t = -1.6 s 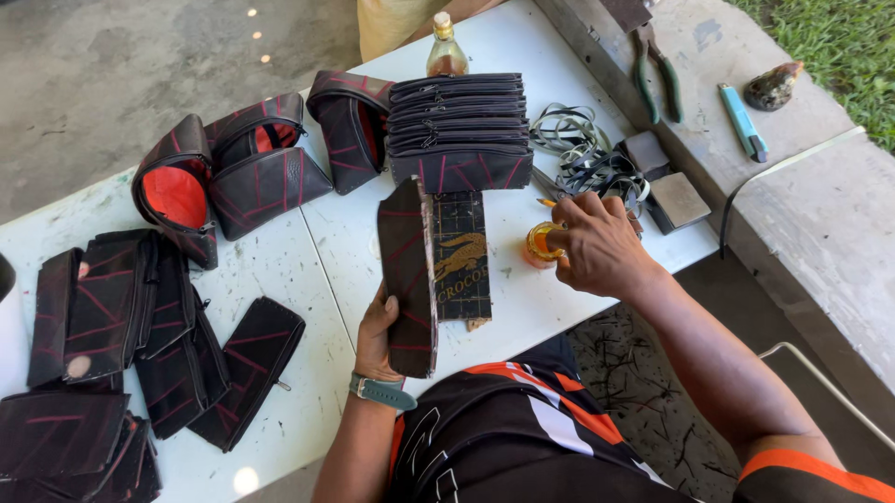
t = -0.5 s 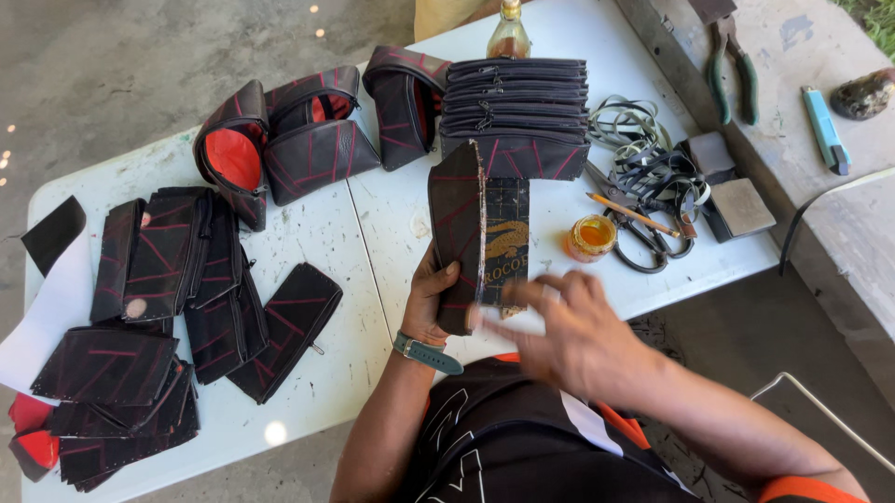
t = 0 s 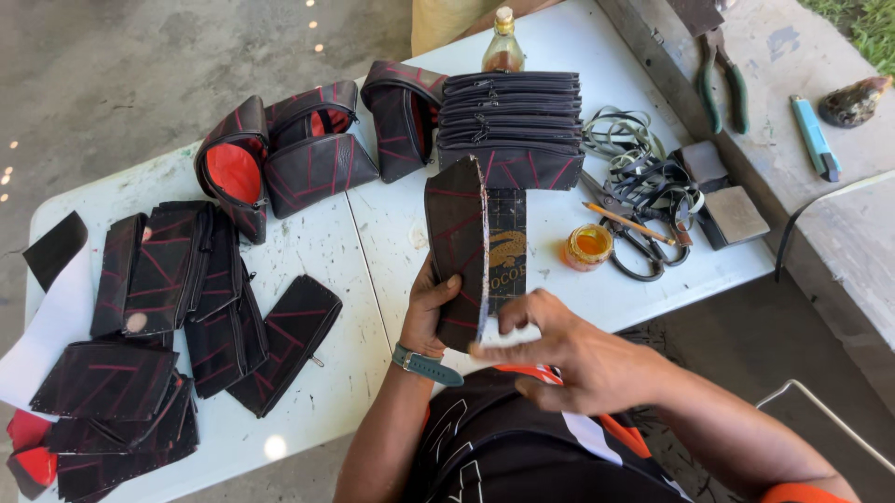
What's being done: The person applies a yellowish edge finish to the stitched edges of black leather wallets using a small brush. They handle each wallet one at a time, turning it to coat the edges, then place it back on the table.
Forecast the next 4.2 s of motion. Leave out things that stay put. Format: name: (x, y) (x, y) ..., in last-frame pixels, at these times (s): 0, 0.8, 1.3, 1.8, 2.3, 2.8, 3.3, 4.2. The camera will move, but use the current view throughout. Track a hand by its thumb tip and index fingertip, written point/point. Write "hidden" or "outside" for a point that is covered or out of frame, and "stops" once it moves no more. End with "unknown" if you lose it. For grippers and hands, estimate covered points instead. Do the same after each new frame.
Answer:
black leather wallet with red stitching: (457, 253) (460, 268) (477, 294) (473, 250) (466, 248) (395, 247) (436, 243) (469, 234)
left hand: (458, 274)/(457, 232) (456, 293)/(467, 247) (467, 316)/(488, 264) (466, 270)/(479, 234) (460, 274)/(472, 235) (422, 277)/(409, 240) (436, 257)/(440, 242) (485, 252)/(476, 215)
right hand: (535, 390)/(476, 354) (523, 322)/(489, 282) (549, 289)/(522, 210) (528, 336)/(492, 301) (531, 323)/(483, 289) (600, 265)/(595, 233) (607, 285)/(597, 247) (592, 296)/(576, 238)

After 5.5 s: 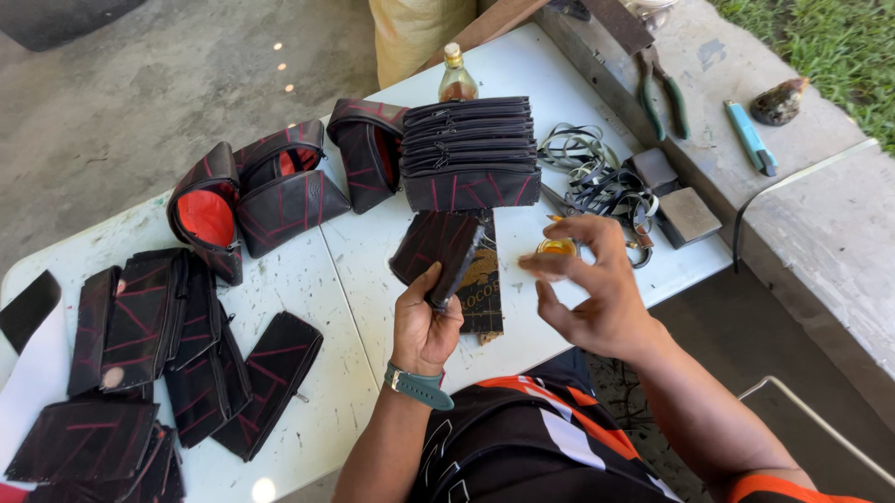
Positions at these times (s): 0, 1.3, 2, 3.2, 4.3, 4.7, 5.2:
black leather wallet with red stitching: (438, 254) (432, 255) (431, 258) (443, 263) (435, 264) (423, 264) (420, 276)
left hand: (429, 263)/(435, 262) (431, 265)/(436, 264) (431, 267)/(438, 270) (437, 276)/(444, 270) (430, 275)/(437, 272) (427, 272)/(435, 273) (423, 289)/(434, 267)
right hand: (539, 287)/(518, 253) (504, 310)/(459, 264) (515, 295)/(467, 276) (526, 280)/(509, 212) (528, 270)/(503, 222) (483, 337)/(437, 316) (528, 301)/(498, 260)

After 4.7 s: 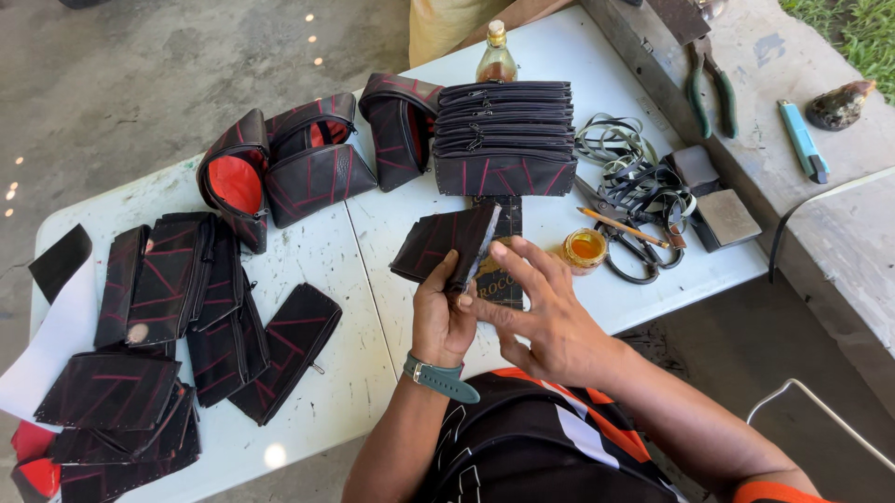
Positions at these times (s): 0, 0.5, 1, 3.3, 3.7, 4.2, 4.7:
black leather wallet with red stitching: (446, 247) (442, 259) (439, 252) (370, 278) (387, 284) (383, 321) (375, 384)
left hand: (448, 256)/(457, 258) (445, 272)/(457, 252) (439, 277)/(456, 245) (364, 299)/(388, 259) (392, 306)/(384, 278) (396, 328)/(398, 313) (352, 352)/(379, 356)
right hand: (504, 325)/(462, 298) (555, 291)/(530, 245) (509, 395)/(460, 383) (785, 290)/(851, 226) (616, 291)/(617, 229) (580, 288)/(586, 249) (621, 364)/(558, 296)

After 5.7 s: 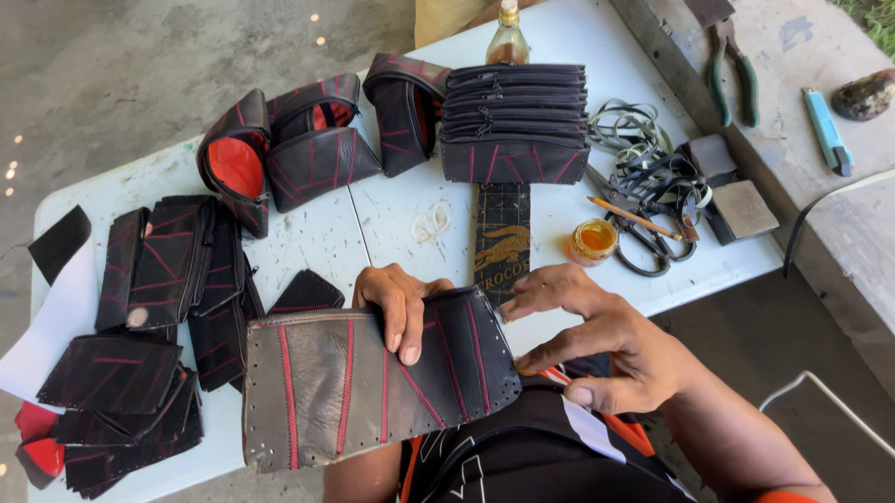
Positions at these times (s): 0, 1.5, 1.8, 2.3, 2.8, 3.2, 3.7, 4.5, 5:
black leather wallet with red stitching: (378, 377) (495, 331) (494, 335) (492, 340) (452, 314) (454, 304) (463, 302) (461, 297) (446, 305)
left hand: (354, 351)/(382, 348) (503, 370)/(491, 345) (500, 372)/(489, 352) (503, 391)/(484, 351) (471, 353)/(446, 323) (484, 345)/(484, 342) (489, 345)/(489, 340) (500, 362)/(482, 330) (461, 328)/(452, 307)
right hand: (558, 388)/(511, 352) (575, 266)/(521, 208) (560, 262)/(518, 200) (550, 280)/(514, 219) (576, 288)/(559, 254) (610, 257)/(597, 236) (600, 255)/(590, 231) (544, 313)/(496, 250) (594, 271)/(586, 240)

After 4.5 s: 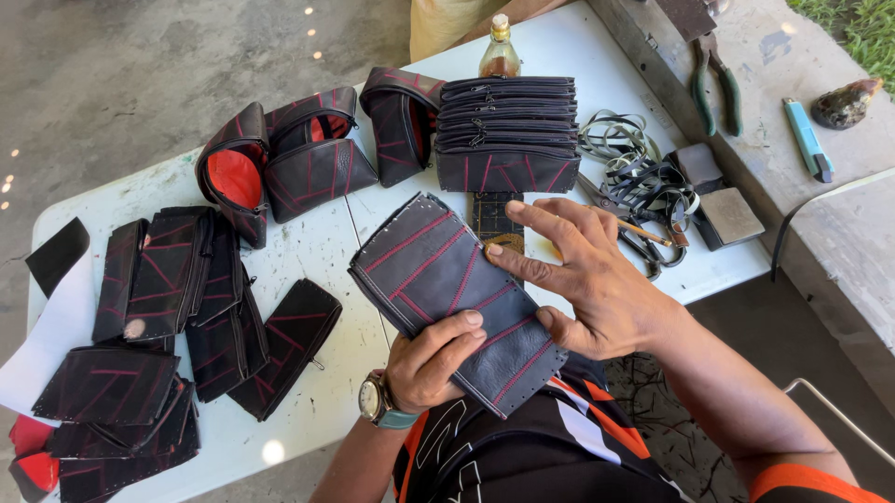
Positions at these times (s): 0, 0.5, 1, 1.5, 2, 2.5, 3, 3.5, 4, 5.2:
black leather wallet with red stitching: (457, 303) (443, 311) (444, 304) (463, 297) (435, 289) (420, 280) (407, 280) (390, 258) (389, 258) (404, 259)
left hand: (497, 367)/(479, 335) (457, 334)/(448, 313) (485, 354)/(477, 342) (495, 347)/(495, 339) (493, 349)/(467, 325) (480, 338)/(454, 312) (471, 323)/(436, 303) (463, 298)/(425, 282) (456, 294)/(421, 279) (471, 298)/(434, 276)
right hand: (541, 318)/(493, 255) (588, 278)/(579, 247) (575, 269)/(578, 238) (591, 317)/(544, 271) (581, 325)/(546, 293) (580, 326)/(538, 284) (565, 329)/(533, 280) (544, 305)/(514, 260) (591, 263)/(585, 236) (547, 333)/(523, 263)

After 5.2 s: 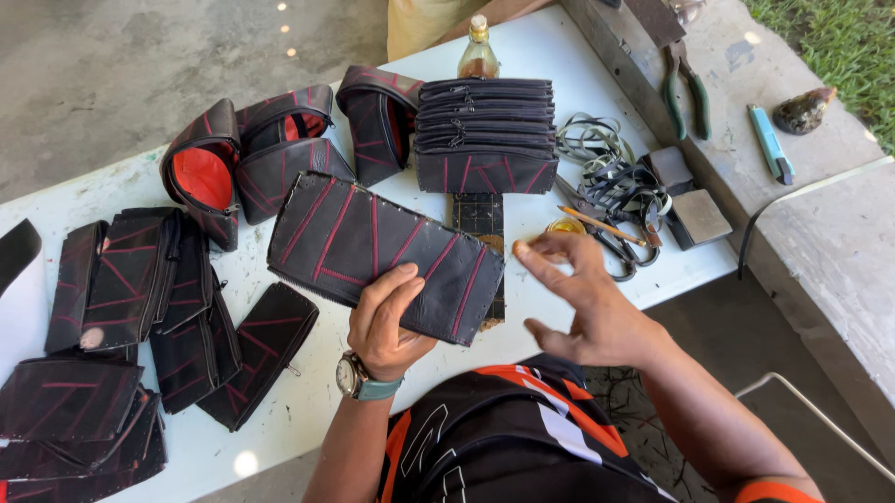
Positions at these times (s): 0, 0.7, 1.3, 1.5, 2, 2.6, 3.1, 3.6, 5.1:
black leather wallet with red stitching: (385, 257) (385, 247) (387, 250) (388, 252) (387, 246) (394, 278) (422, 337) (457, 368) (432, 337)
left hand: (452, 296)/(415, 275) (451, 287)/(415, 267) (450, 288)/(417, 267) (452, 293)/(416, 272) (451, 285)/(417, 263) (379, 294)/(360, 287) (421, 303)/(436, 264) (462, 336)/(489, 295) (431, 301)/(438, 274)
right hand: (527, 331)/(504, 261) (525, 330)/(483, 302) (528, 333)/(492, 297) (531, 326)/(496, 289) (516, 334)/(482, 308) (564, 267)/(570, 234) (596, 299)/(579, 262) (566, 315)/(521, 272) (560, 311)/(530, 276)

